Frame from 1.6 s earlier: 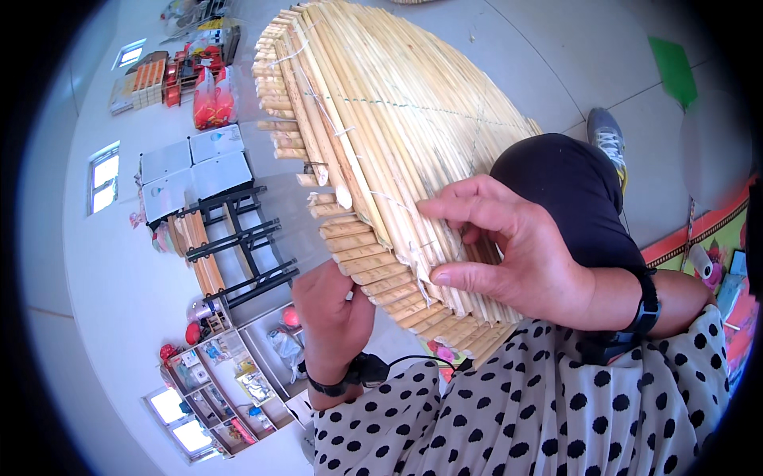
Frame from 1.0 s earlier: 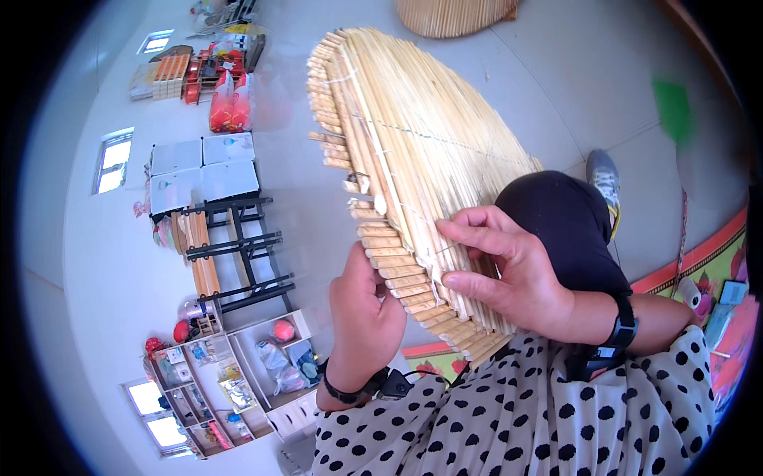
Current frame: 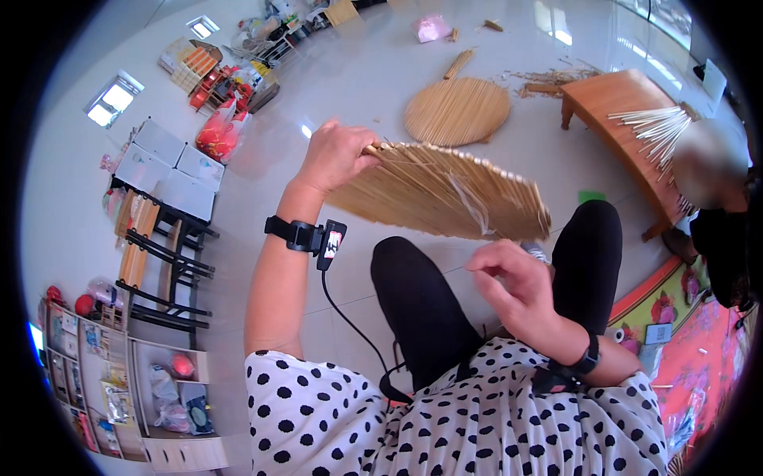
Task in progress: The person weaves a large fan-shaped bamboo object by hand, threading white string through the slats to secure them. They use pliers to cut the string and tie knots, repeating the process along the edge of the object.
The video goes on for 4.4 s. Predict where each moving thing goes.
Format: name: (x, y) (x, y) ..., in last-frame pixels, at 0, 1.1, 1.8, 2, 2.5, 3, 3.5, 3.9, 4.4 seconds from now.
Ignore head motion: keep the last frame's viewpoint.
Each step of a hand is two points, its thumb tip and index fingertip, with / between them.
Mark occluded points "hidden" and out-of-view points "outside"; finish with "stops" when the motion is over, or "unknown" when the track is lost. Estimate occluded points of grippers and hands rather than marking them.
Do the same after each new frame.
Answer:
fan-shaped woven bamboo panel: (439, 190) (483, 153) (458, 205) (460, 194) (458, 188) (461, 176) (469, 195) (466, 196) (452, 190)
needle with white string: hidden hidden hidden hidden hidden (488, 203) (448, 236) (436, 234) (445, 217)
left hand: (377, 160)/(373, 148) (498, 235)/(481, 202) (509, 313)/(497, 278) (515, 312)/(506, 278) (459, 230)/(453, 223) (473, 228)/(464, 225) (419, 250)/(412, 250) (428, 238)/(423, 237) (447, 220)/(454, 220)
right hand: (477, 276)/(472, 268) (481, 164)/(512, 141) (492, 234)/(516, 221) (496, 222)/(518, 218) (499, 228)/(510, 216) (499, 237)/(514, 230) (500, 232)/(513, 219) (499, 238)/(526, 234) (506, 241)/(517, 193)

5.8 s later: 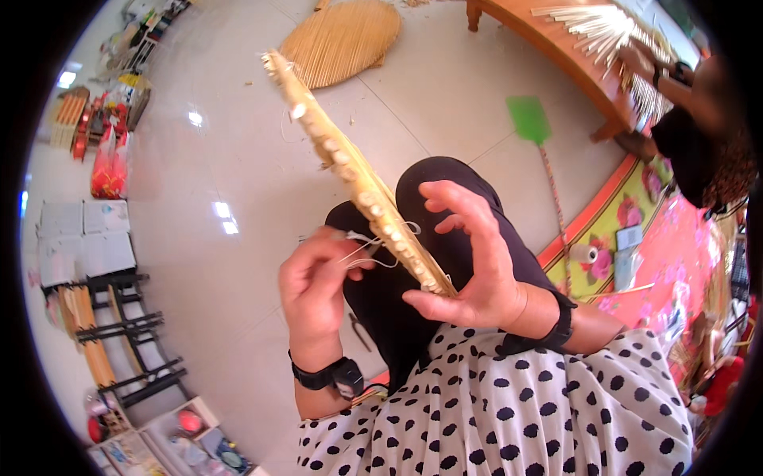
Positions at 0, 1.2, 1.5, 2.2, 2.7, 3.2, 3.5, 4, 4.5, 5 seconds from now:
fan-shaped woven bamboo panel: (361, 181) (311, 188) (323, 190) (348, 155) (340, 148) (353, 149) (352, 135) (373, 144) stops
needle with white string: (358, 251) (272, 330) (284, 322) (255, 230) (303, 200) (334, 226) (328, 197) (350, 202) (385, 191) (380, 191)
left hand: (343, 257)/(348, 254) (260, 331)/(268, 334) (264, 326)/(278, 328) (269, 254)/(290, 253) (309, 221)/(330, 224) (327, 240)/(346, 239) (315, 207)/(319, 204) (345, 215)/(333, 215) (366, 231)/(364, 210) (363, 234)/(361, 213)
right hand: (408, 293)/(441, 184) (381, 312)/(361, 255) (397, 297)/(378, 247) (402, 217)/(412, 193) (410, 180)/(426, 158) (416, 169)/(428, 143) (425, 170)/(438, 146) (439, 186)/(455, 152) (441, 188)/(456, 161) (435, 191)/(446, 165)

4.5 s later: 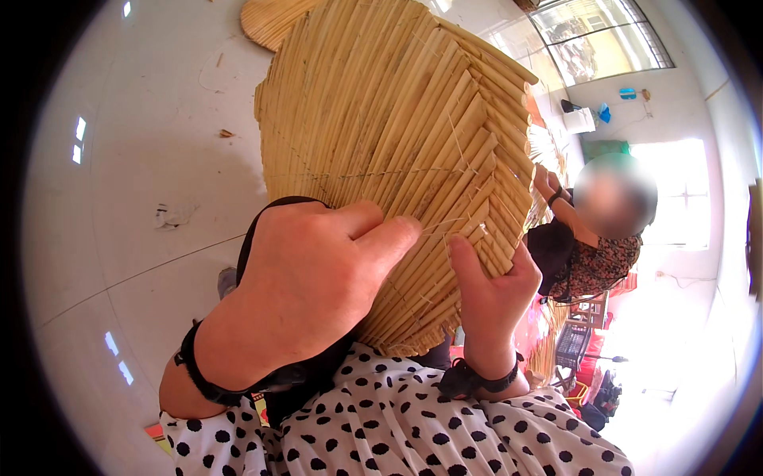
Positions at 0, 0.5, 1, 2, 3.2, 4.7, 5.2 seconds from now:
fan-shaped woven bamboo panel: (396, 161) (397, 164) (399, 165) (397, 156) (274, 190) (294, 205) (321, 175)
needle with white string: (439, 226) (445, 227) (446, 225) (449, 230) hidden (265, 311) (325, 281)
left hand: (381, 256)/(396, 234) (388, 261)/(402, 237) (381, 252)/(416, 227) (396, 251)/(414, 230) (184, 344)/(187, 326) (253, 323)/(289, 290) (290, 308)/(337, 271)
right hand: (454, 238)/(468, 220) (455, 241)/(467, 221) (452, 240)/(465, 224) (439, 243)/(452, 229) (333, 343)/(303, 300) (359, 312)/(328, 245) (405, 292)/(361, 224)

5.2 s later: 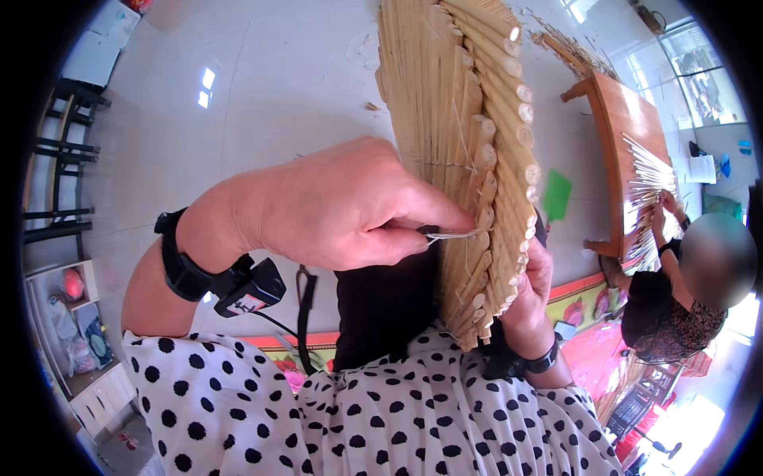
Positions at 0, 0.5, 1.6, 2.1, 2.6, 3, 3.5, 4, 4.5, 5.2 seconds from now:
fan-shaped woven bamboo panel: (463, 155) (485, 141) (491, 127) (489, 124) (488, 125) (488, 124) (488, 127) (488, 133) (437, 158) (411, 147)
needle with white string: (448, 236) (484, 226) (515, 224) (514, 224) (514, 225) (513, 223) (510, 225) (446, 226) (383, 227) (301, 268)
left hand: (413, 248)/(460, 231) (434, 218)/(451, 211) (471, 215)/(487, 210) (466, 214)/(486, 210) (467, 218)/(487, 212) (466, 216)/(488, 210) (465, 220)/(483, 213) (459, 220)/(482, 218) (373, 222)/(371, 215) (301, 244)/(308, 233)
right hand: (509, 270)/(487, 204) (488, 285)/(518, 229) (519, 236)/(541, 214) (519, 236)/(540, 215) (518, 236)/(540, 212) (518, 236)/(539, 211) (514, 235)/(537, 212) (508, 235)/(534, 212) (426, 294)/(463, 220) (410, 340)/(425, 242)

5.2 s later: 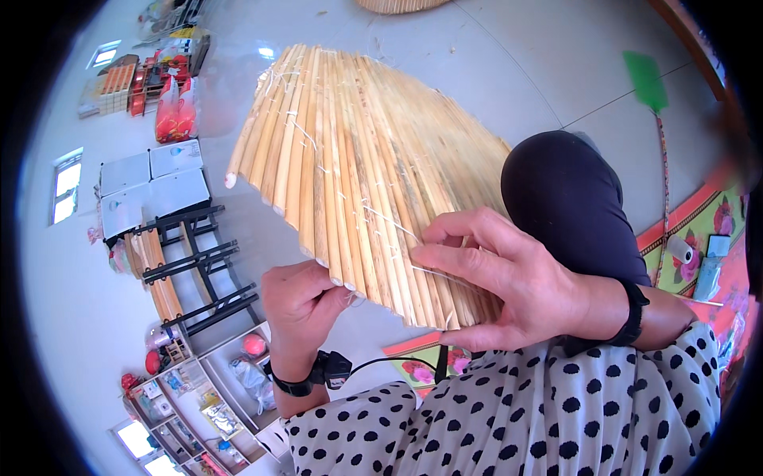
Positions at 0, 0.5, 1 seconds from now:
right hand: (446, 341)/(420, 254) (453, 344)/(423, 242) (456, 343)/(416, 236)

